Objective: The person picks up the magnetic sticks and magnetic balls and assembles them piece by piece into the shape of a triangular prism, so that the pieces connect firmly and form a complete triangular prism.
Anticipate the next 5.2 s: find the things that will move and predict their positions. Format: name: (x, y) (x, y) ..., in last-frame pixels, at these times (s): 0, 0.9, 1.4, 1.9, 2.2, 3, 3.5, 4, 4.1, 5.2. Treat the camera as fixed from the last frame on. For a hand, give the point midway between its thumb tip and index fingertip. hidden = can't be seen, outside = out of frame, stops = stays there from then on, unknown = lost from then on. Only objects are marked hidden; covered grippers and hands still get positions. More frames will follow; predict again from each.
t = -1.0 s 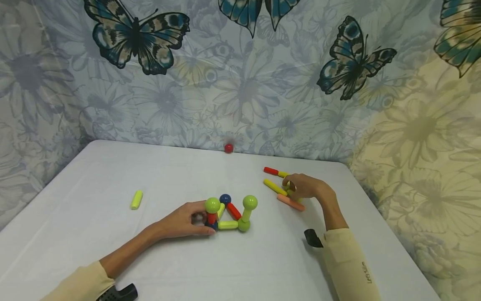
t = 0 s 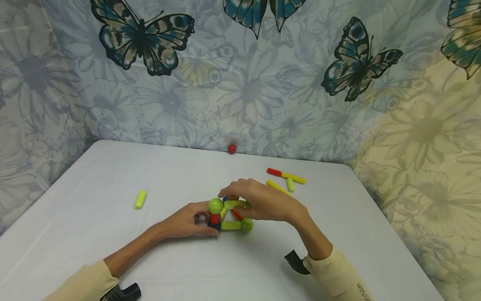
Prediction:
magnetic stick and ball structure: (229, 216) (233, 214) (234, 212) (234, 211) (233, 211) (233, 210) (235, 210) (231, 206) (230, 206) (233, 200)
short lime green stick: (235, 204) (235, 202) (235, 202) (235, 202) (235, 202) (235, 202) (236, 198) (229, 192) (228, 192) (234, 180)
long orange stick: (293, 203) (292, 202) (283, 193) (246, 216) (235, 220) (232, 213) (234, 212) (225, 194) (223, 194) (231, 192)
left hand: (225, 226) (224, 225) (223, 224) (224, 222) (224, 223) (223, 224) (221, 218) (227, 220) (227, 219) (227, 197)
right hand: (235, 207) (303, 206) (300, 201) (262, 224) (253, 235) (249, 222) (264, 226) (232, 242) (230, 242) (249, 200)

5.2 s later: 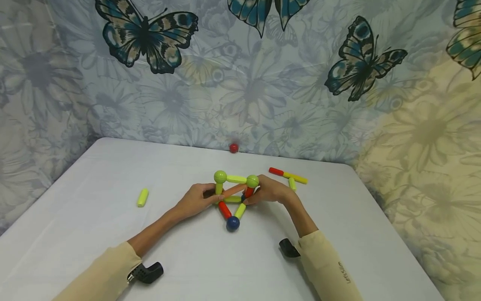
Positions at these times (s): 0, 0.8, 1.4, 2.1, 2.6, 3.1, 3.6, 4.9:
short lime green stick: (292, 184) (292, 184) (292, 184) (291, 185) (288, 176) (266, 196) (238, 215) (236, 213)
right hand: (251, 199) (256, 194) (291, 174) (301, 186) (295, 180) (270, 198) (243, 219) (258, 179)

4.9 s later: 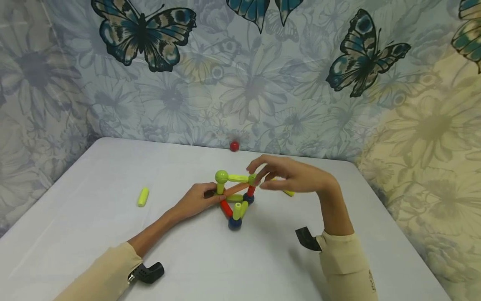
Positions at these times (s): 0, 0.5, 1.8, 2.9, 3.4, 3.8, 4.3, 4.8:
red magnetic ball: (234, 146) (233, 146) (265, 172) (239, 201) stops
right hand: (259, 178) (245, 150) (268, 177) (244, 206) (285, 160) (288, 168) (287, 178) (285, 172)

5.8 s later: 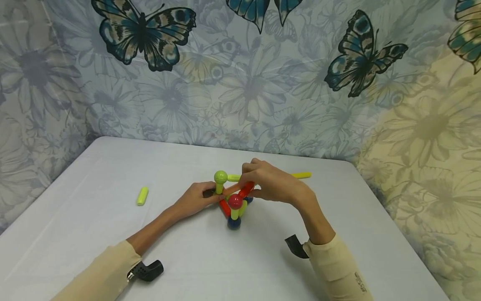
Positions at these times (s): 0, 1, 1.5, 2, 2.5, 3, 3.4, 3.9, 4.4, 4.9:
magnetic stick and ball structure: (234, 198) (236, 198) (235, 198) (235, 198) (236, 198) (237, 198) (236, 198) (237, 191) (234, 185) (234, 185)
long orange stick: (232, 189) (232, 189) (232, 189) (232, 189) (232, 189) (232, 189) (232, 189) (227, 193) (229, 177) hidden
short lime green stick: (234, 214) (234, 214) (234, 214) (234, 214) (234, 214) (234, 214) (234, 214) (250, 203) (249, 192) (248, 191)
red magnetic ball: (235, 201) (235, 201) (235, 201) (235, 201) (235, 201) (235, 201) (235, 201) (254, 192) (253, 182) (252, 182)
short red stick: (246, 190) (246, 190) (246, 190) (246, 190) (246, 190) (246, 190) (246, 190) (247, 179) (241, 171) (241, 171)
short lime green stick: (142, 196) (142, 196) (154, 194) (166, 192) (219, 193) (229, 193) (229, 189) (237, 188) (237, 183) (236, 183)
long yellow stick: (282, 187) (282, 187) (282, 187) (282, 187) (282, 187) (282, 187) (282, 187) (282, 187) (276, 194) (243, 214)
left hand: (230, 196) (230, 196) (196, 183) (170, 200) (227, 187) (234, 189) (229, 186) (232, 204) stops
right hand: (252, 197) (255, 198) (252, 198) (252, 198) (253, 198) (252, 198) (249, 196) (272, 180) (292, 201) (261, 224)

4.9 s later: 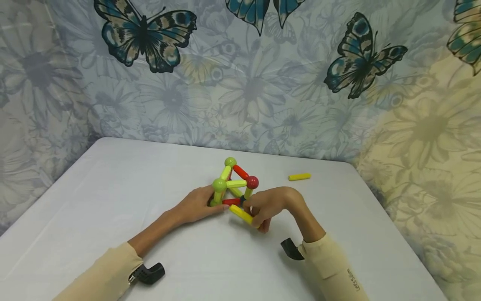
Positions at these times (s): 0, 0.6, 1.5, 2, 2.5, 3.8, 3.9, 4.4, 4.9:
short lime green stick: (225, 173) (225, 173) (225, 173) (228, 165) (244, 171) stops
short lime green stick: (248, 193) (248, 193) (248, 193) (243, 194) (219, 189) stops
red magnetic ball: (252, 182) (252, 182) (252, 182) (246, 184) (219, 178) stops
short lime green stick: (236, 184) (236, 184) (236, 184) (230, 176) (229, 168) stops
long yellow stick: (242, 214) (232, 198) (233, 194) (229, 188) (228, 183) (226, 186) (226, 186) (226, 186) hidden
long yellow stick: (299, 176) (299, 176) (299, 176) (299, 176) (299, 176) (303, 192) (293, 192) (265, 197) hidden
left hand: (229, 205) (230, 205) (229, 204) (221, 197) (231, 200) stops
right hand: (260, 225) (246, 212) (254, 213) (259, 212) (242, 223) (311, 195) (303, 196) (279, 206) unknown

